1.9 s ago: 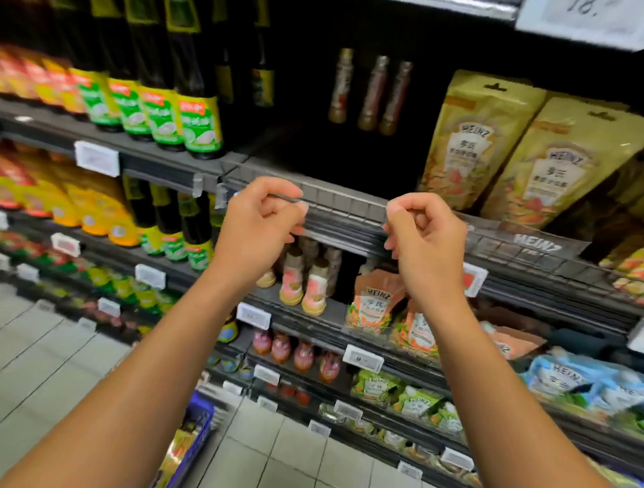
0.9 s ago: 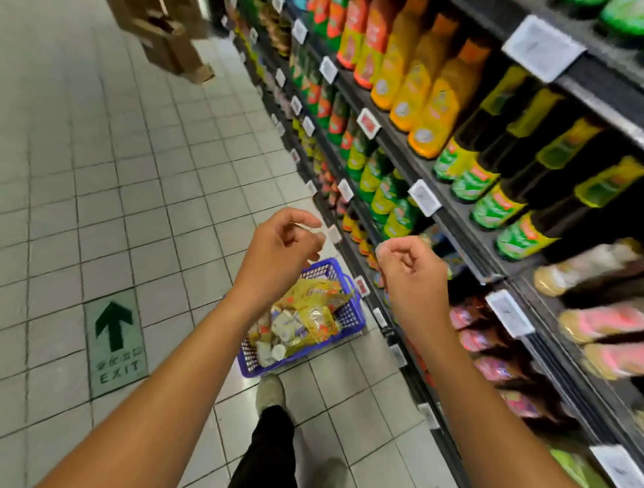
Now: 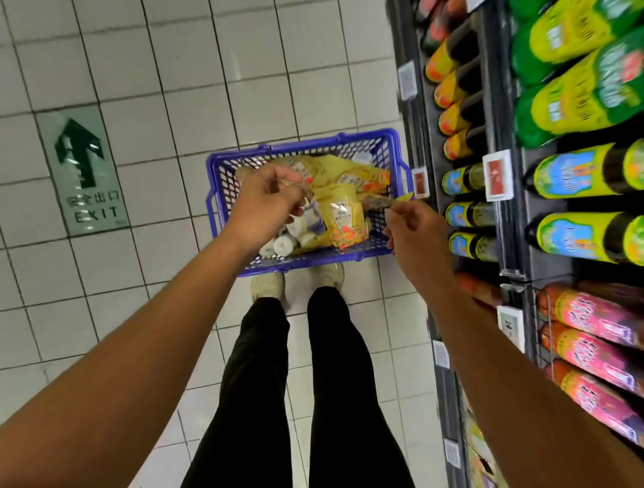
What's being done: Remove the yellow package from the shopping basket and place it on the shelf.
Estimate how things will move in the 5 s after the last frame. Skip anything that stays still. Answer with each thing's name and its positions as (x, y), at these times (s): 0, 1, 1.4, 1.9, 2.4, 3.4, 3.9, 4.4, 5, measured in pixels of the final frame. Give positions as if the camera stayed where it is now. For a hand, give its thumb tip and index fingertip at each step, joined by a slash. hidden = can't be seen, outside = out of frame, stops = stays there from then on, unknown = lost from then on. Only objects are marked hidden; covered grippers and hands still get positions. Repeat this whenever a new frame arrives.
yellow Heinz salad dressing pouch: (294, 168) (294, 168) (299, 163) (303, 150) (286, 141) hidden hidden hidden hidden
yellow Heinz salad dressing pouch: (342, 214) (341, 214) (339, 215) (334, 218) (339, 209) (578, 376) hidden hidden hidden
left hand: (297, 192)/(301, 182) (300, 194)/(296, 192) (311, 177)/(293, 177) (311, 178)/(296, 167) (280, 194)/(278, 184) (360, 330)/(380, 196) unknown
right hand: (390, 211)/(387, 210) (338, 228)/(358, 215) (337, 227)/(342, 219) (333, 231)/(334, 220) (331, 225)/(338, 213) (513, 396)/(542, 377) unknown

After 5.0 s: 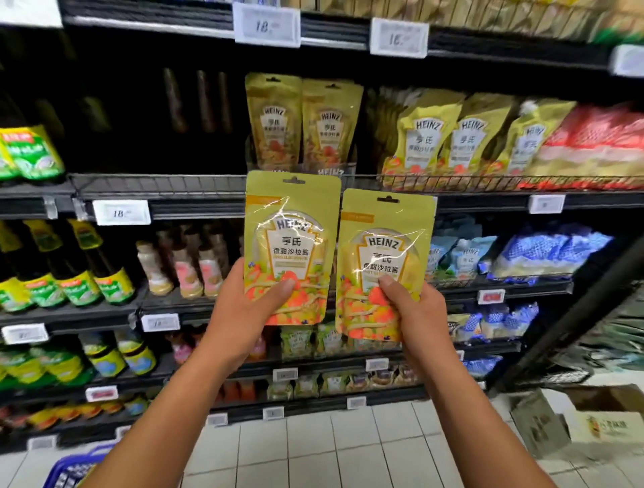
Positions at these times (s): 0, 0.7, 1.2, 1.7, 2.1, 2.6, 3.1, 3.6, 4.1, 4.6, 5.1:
yellow Heinz salad dressing pouch: (291, 248) (271, 166) (254, 117) (248, 93) (261, 98) (281, 110) (278, 126) stops
yellow Heinz salad dressing pouch: (383, 265) (354, 183) (338, 133) (333, 109) (343, 103) (331, 114) (332, 136) (331, 135) (326, 137) stops
left hand: (293, 276)/(277, 253) (277, 192)/(266, 176) (258, 140)/(253, 127) (257, 113)/(254, 111) (267, 119)/(257, 124) (284, 135)/(275, 113) (281, 151)/(271, 134) (280, 151)/(250, 119) (250, 129)/(232, 115) (230, 152)/(228, 144) (145, 249)/(140, 246)
right hand: (382, 278)/(376, 275) (354, 192)/(354, 189) (337, 142)/(338, 139) (332, 115)/(332, 117) (347, 124)/(347, 120) (331, 134)/(338, 127) (331, 150)/(344, 139) (331, 150)/(352, 135) (331, 132)/(342, 121) (291, 149)/(296, 141) (190, 218)/(192, 215)

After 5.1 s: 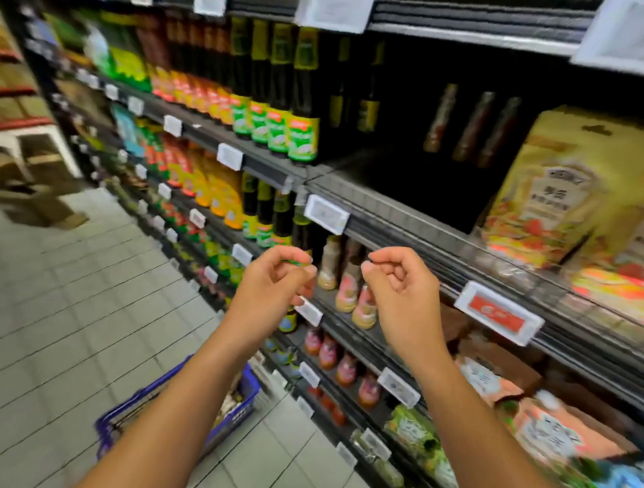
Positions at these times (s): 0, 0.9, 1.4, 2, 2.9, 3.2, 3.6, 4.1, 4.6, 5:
yellow Heinz salad dressing pouch: hidden (203, 374) (203, 374) (203, 374) (201, 372) (191, 364) (178, 374) (165, 366) (161, 310) (191, 262)
yellow Heinz salad dressing pouch: hidden (227, 378) (227, 378) (227, 378) (231, 376) (224, 378) (215, 365) (204, 363) (207, 310) (236, 268)
left hand: (310, 269)/(308, 264) (48, 330)/(48, 326) (69, 348)/(71, 345) (150, 376)/(151, 374) (198, 388)/(196, 387) (192, 374)/(192, 370) (166, 371)/(179, 371) (174, 376)/(180, 378) (168, 317)/(173, 319) (194, 277)/(208, 266)
right hand: (367, 264)/(370, 262) (130, 313)/(128, 309) (160, 321)/(161, 321) (211, 363)/(209, 360) (211, 386)/(219, 386) (214, 386)/(220, 380) (212, 373)/(212, 373) (199, 366)/(199, 367) (194, 315)/(196, 318) (215, 276)/(220, 274)

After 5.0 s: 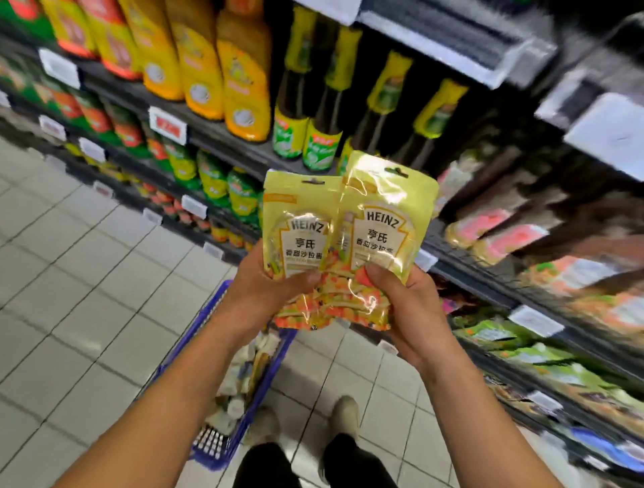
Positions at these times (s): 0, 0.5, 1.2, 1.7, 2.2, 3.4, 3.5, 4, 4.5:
yellow Heinz salad dressing pouch: (303, 248) (622, 200) outside outside outside outside outside outside outside
yellow Heinz salad dressing pouch: (380, 241) outside outside outside outside outside outside outside outside
left hand: (322, 275)/(306, 238) (588, 254)/(569, 189) outside outside outside outside outside outside outside
right hand: (366, 269)/(359, 257) outside outside outside outside outside outside outside outside

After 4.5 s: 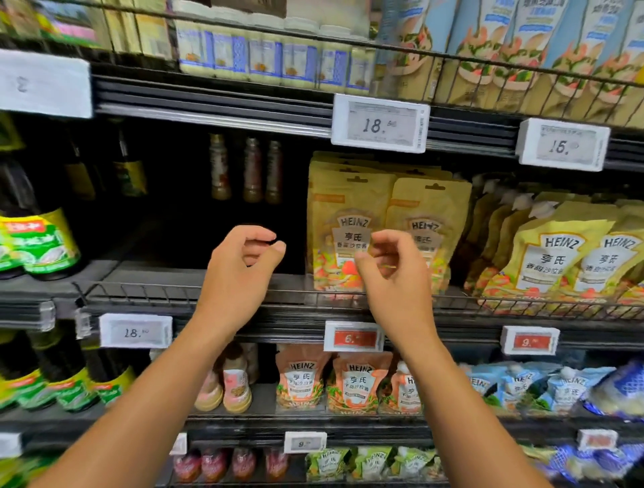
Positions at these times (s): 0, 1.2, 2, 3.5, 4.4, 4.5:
left hand: (279, 242)/(275, 237) outside outside outside outside outside
right hand: (357, 253)/(369, 238) outside outside outside outside outside

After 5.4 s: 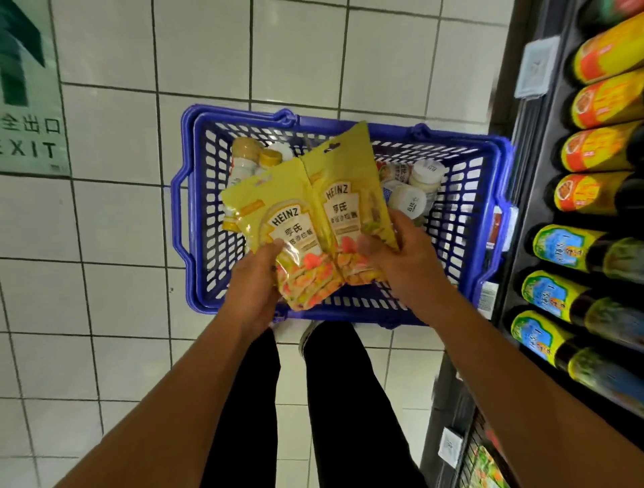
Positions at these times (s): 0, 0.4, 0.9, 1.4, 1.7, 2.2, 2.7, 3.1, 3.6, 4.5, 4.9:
yellow Heinz salad dressing pouch: (290, 233) (280, 266) hidden hidden hidden hidden hidden hidden hidden hidden hidden
yellow Heinz salad dressing pouch: (347, 206) (424, 287) hidden hidden hidden hidden hidden hidden hidden hidden hidden
left hand: (280, 243)/(292, 240) (267, 254)/(306, 265) unknown
right hand: (355, 236)/(356, 213) (454, 351)/(421, 288) unknown

